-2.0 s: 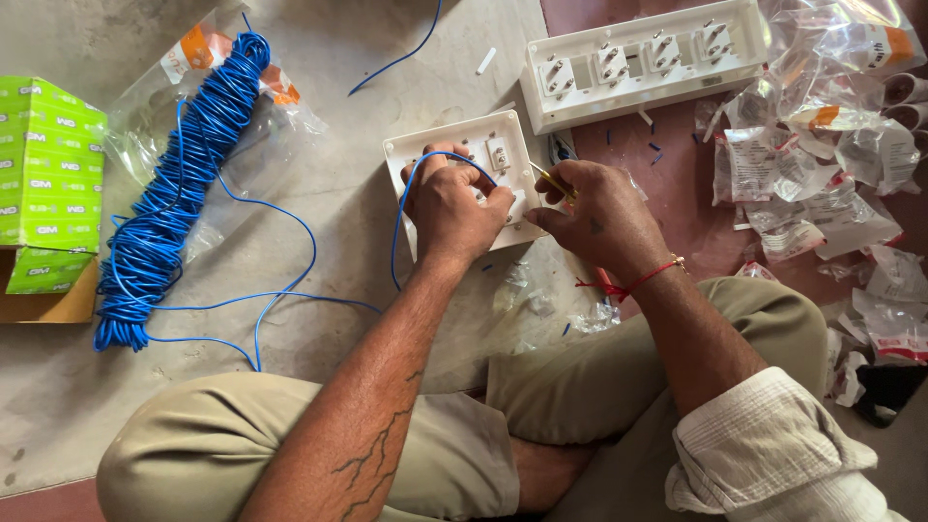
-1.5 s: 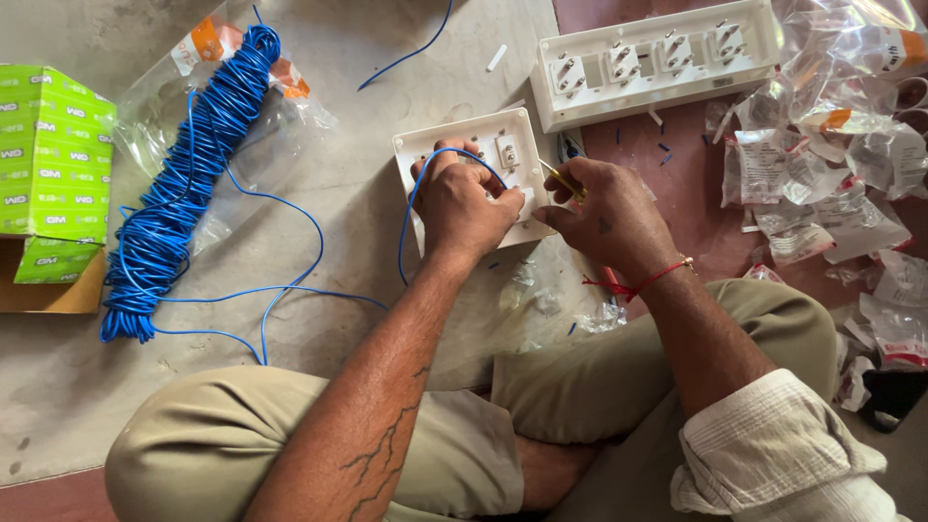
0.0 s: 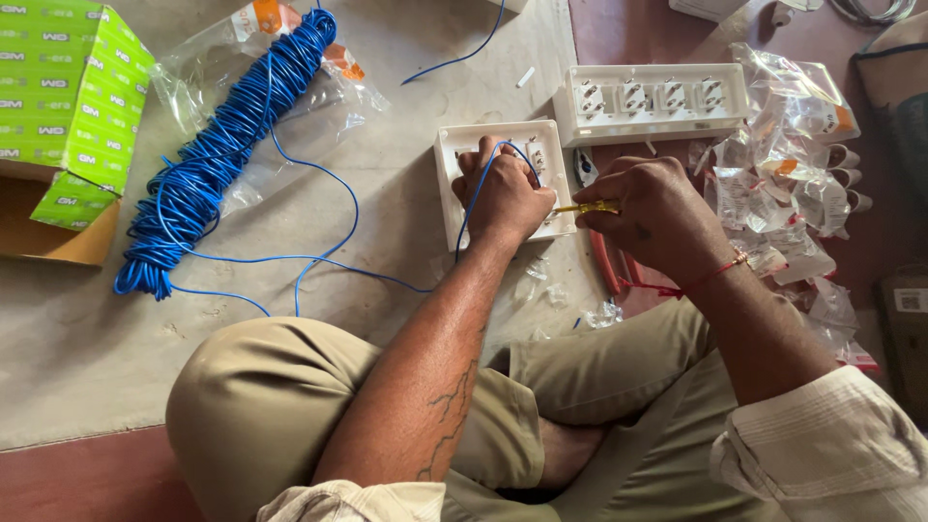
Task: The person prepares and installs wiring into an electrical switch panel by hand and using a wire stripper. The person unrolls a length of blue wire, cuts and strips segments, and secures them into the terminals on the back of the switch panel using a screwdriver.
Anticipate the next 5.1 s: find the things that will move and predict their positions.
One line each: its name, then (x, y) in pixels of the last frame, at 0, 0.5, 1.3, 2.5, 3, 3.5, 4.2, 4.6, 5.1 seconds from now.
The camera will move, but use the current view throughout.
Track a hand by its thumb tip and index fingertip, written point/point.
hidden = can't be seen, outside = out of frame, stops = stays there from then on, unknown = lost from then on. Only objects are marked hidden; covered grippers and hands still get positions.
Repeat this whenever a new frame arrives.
yellow screwdriver: (592, 207) (587, 203) (582, 211) (574, 212) (578, 214) (578, 211) (572, 212) (583, 213) (576, 217)
long blue wire: (490, 155) (498, 155) (508, 156) (484, 120) (478, 125) (478, 122) (470, 118) (477, 125) (475, 127)
left hand: (542, 197)/(533, 197) (551, 198)/(542, 196) (556, 202)/(545, 196) (546, 207)/(549, 203) (556, 204)/(560, 206) (551, 208)/(555, 206) (556, 207)/(562, 211) stops
right hand: (581, 224)/(580, 198) (570, 220)/(597, 209) (577, 222)/(586, 199) (570, 223)/(602, 205) (584, 226)/(608, 209) (588, 220)/(589, 200) (590, 205)/(596, 205) (594, 223)/(596, 197) (593, 217)/(608, 208)

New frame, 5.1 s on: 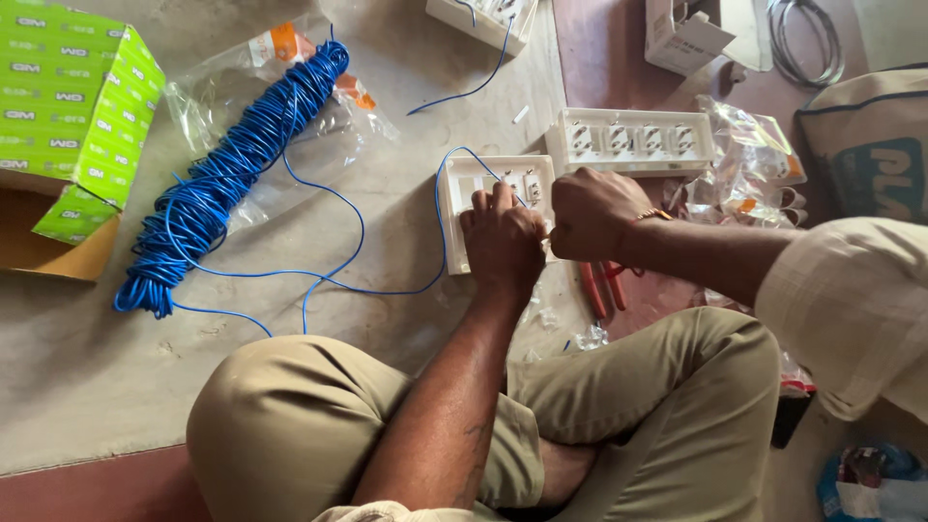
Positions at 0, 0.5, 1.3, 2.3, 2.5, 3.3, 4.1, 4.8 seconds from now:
yellow screwdriver: (552, 235) (579, 232) (624, 228) hidden hidden (809, 256) stops
red-handled pliers: (597, 270) (597, 270) (597, 270) (597, 270) (597, 270) (612, 228) (600, 227) (556, 259)
long blue wire: (460, 148) (461, 143) (455, 140) (447, 157) (435, 160) (476, 240) (473, 223) (489, 221)
left hand: (536, 226)/(536, 234) (536, 227)/(540, 230) (533, 235)/(532, 229) (490, 222)/(498, 198) (489, 221)/(496, 210) (493, 236)/(484, 227) (484, 236)/(481, 218) (500, 218)/(490, 216)
right hand: (569, 235)/(582, 227) (585, 239)/(594, 238) (595, 233)/(601, 235) (516, 245)/(521, 234) (511, 243)/(508, 233) (573, 219)/(568, 205) (569, 239)/(560, 255) (537, 293)/(526, 287)

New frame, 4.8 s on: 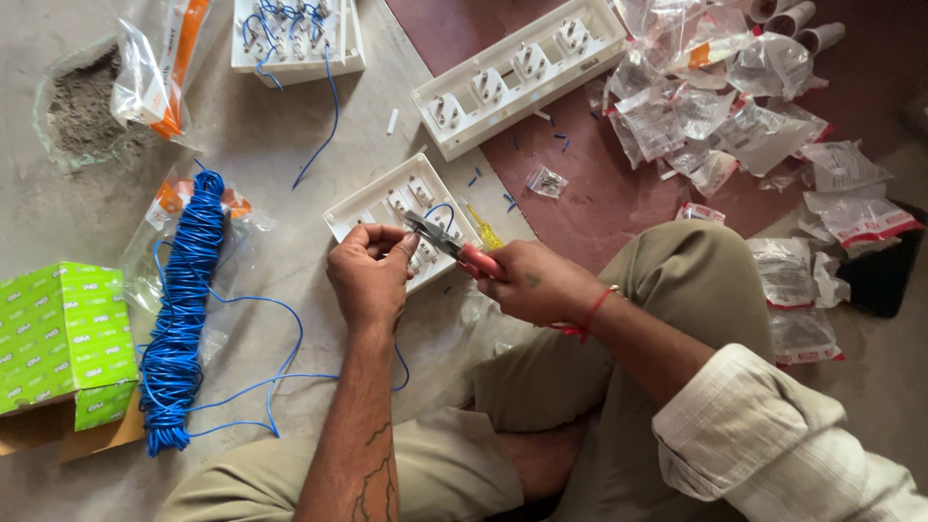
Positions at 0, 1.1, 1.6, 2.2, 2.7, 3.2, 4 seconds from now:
red-handled pliers: (464, 252) (455, 254) (452, 260) (454, 248) (444, 249) (448, 236) (454, 235)
long blue wire: (402, 242) (407, 238) (405, 233) (389, 223) (388, 221) (393, 227) (393, 229)
left hand: (411, 233)/(400, 237) (405, 240)/(416, 246) (399, 234)/(409, 232) (376, 221)/(381, 211) (377, 219)/(375, 212) (391, 226)/(410, 230) (448, 231)/(396, 261)
right hand: (479, 287)/(476, 281) (480, 280)/(480, 280) (448, 304)/(475, 307) (451, 275)/(446, 264) (447, 279)/(457, 273) (457, 259)/(471, 234) (466, 260)/(475, 270)

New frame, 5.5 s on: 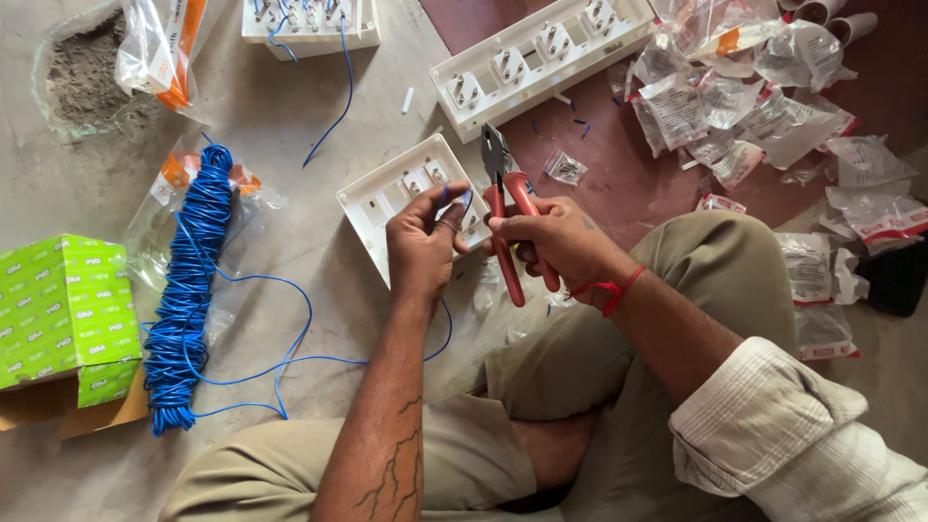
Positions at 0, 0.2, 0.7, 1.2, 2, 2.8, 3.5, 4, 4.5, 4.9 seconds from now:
yellow screwdriver: (520, 213) (520, 213) (520, 213) (520, 213) (520, 213) (520, 213) (520, 213) (520, 213) (475, 209) (431, 195)
red-handled pliers: (509, 191) (500, 194) (490, 210) (491, 201) (496, 205) (497, 212) (512, 185) (506, 193) (460, 206) (460, 206)
long blue wire: (447, 196) (460, 204) (445, 189) (436, 190) (434, 198) (443, 210) (434, 203) (372, 195) (357, 221) (415, 214)
left hand: (462, 203)/(463, 185) (472, 206)/(467, 187) (455, 193)/(457, 194) (456, 193)/(448, 199) (453, 194)/(458, 207) (499, 216)/(464, 226) (481, 195)/(443, 227) (378, 187)/(397, 195) (340, 220)/(351, 209) (431, 213)/(429, 210)
right hand: (499, 222)/(494, 226) (499, 223)/(492, 229) (494, 240)/(493, 244) (537, 232)/(505, 201) (529, 234)/(504, 210) (509, 232)/(522, 234) (536, 206)/(547, 207) (510, 236)/(518, 219) (514, 216)/(521, 211) (469, 203)/(468, 197)

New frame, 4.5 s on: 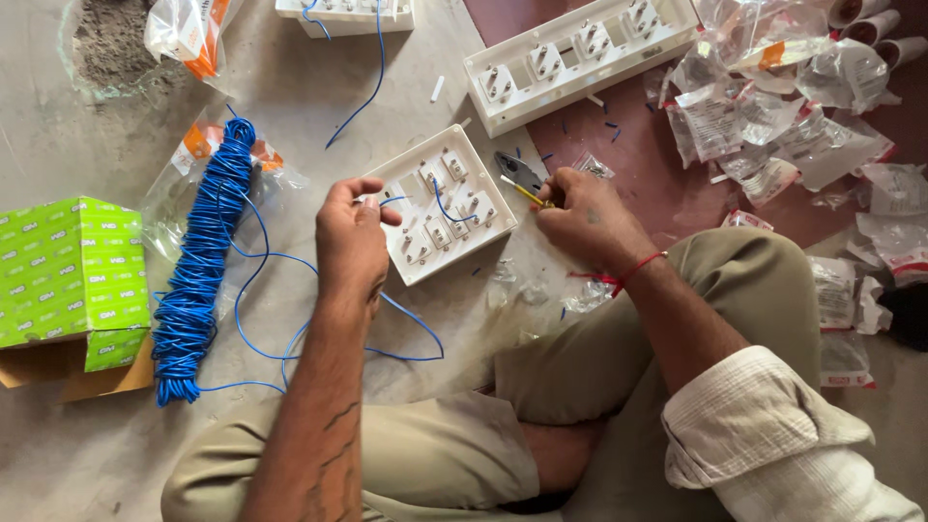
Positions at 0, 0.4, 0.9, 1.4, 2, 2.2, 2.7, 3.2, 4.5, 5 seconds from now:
yellow screwdriver: (532, 197) (508, 176) (491, 193) (521, 268) (507, 262) (488, 218) (511, 245) (485, 218) (480, 207) (483, 208)
long blue wire: (387, 202) (446, 201) (477, 206) (484, 218) (480, 224) (476, 215) (482, 220) (479, 217) (476, 206) (480, 203)
left hand: (370, 199)/(382, 190) (461, 201)/(459, 198) (488, 212)/(492, 210) (483, 220)/(482, 218) (477, 223)/(476, 220) (475, 220)/(476, 217) (480, 219)/(479, 216) (477, 216)/(477, 217) (477, 209)/(478, 210) (482, 210)/(484, 212)
right hand: (544, 212)/(550, 208) (502, 194)/(501, 189) (503, 202)/(493, 191) (499, 212)/(497, 230) (505, 219)/(497, 231) (498, 221)/(502, 216) (502, 218)/(510, 243) (494, 216)/(494, 229) (497, 206)/(489, 214) (498, 202)/(498, 210)

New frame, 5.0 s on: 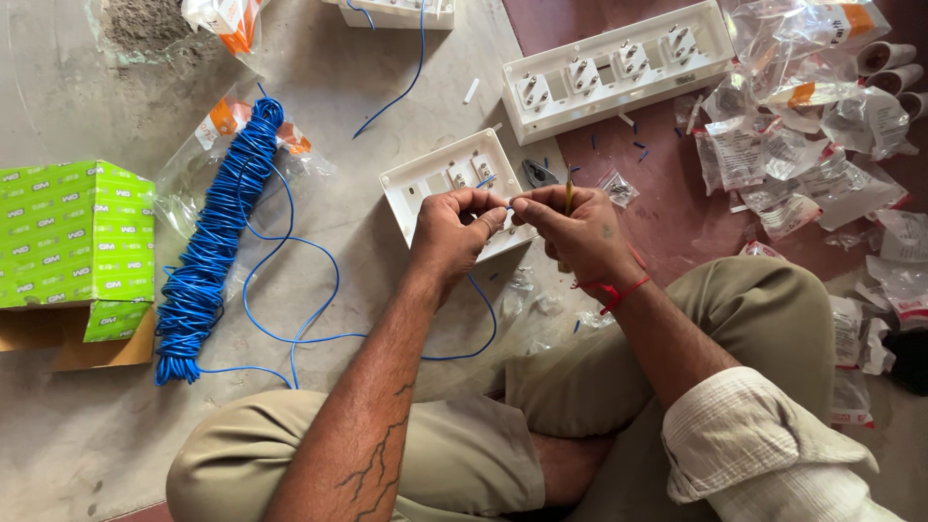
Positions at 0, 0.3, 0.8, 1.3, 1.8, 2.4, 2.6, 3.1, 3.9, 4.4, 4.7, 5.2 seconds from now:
yellow screwdriver: (567, 207) (561, 202) (579, 215) (540, 241) (507, 232) (492, 237) (483, 229) (493, 211) (508, 185) (505, 185) (515, 182) (520, 170)
long blue wire: (503, 206) (507, 207) (477, 217) (481, 214) (481, 215) (479, 216) (479, 216) (473, 216) stops
left hand: (505, 213)/(506, 215) (507, 213)/(506, 213) (475, 227)/(473, 214) (462, 220)/(475, 209) (464, 222)/(479, 213) (468, 219)/(485, 210) (469, 217)/(486, 211) (470, 209)/(478, 206) (479, 229)/(481, 213) (480, 220)/(466, 209) (478, 227)/(481, 212) (470, 213)/(472, 206)
right hand: (523, 207)/(520, 215) (525, 204)/(523, 218) (559, 197)/(553, 178) (521, 255)/(519, 230) (500, 240)/(497, 219) (500, 250)/(481, 237) (489, 236)/(463, 230) (475, 215)/(501, 211) (473, 196)/(493, 186) (477, 196)/(487, 195) (481, 189)/(489, 196) (500, 191)/(498, 191)

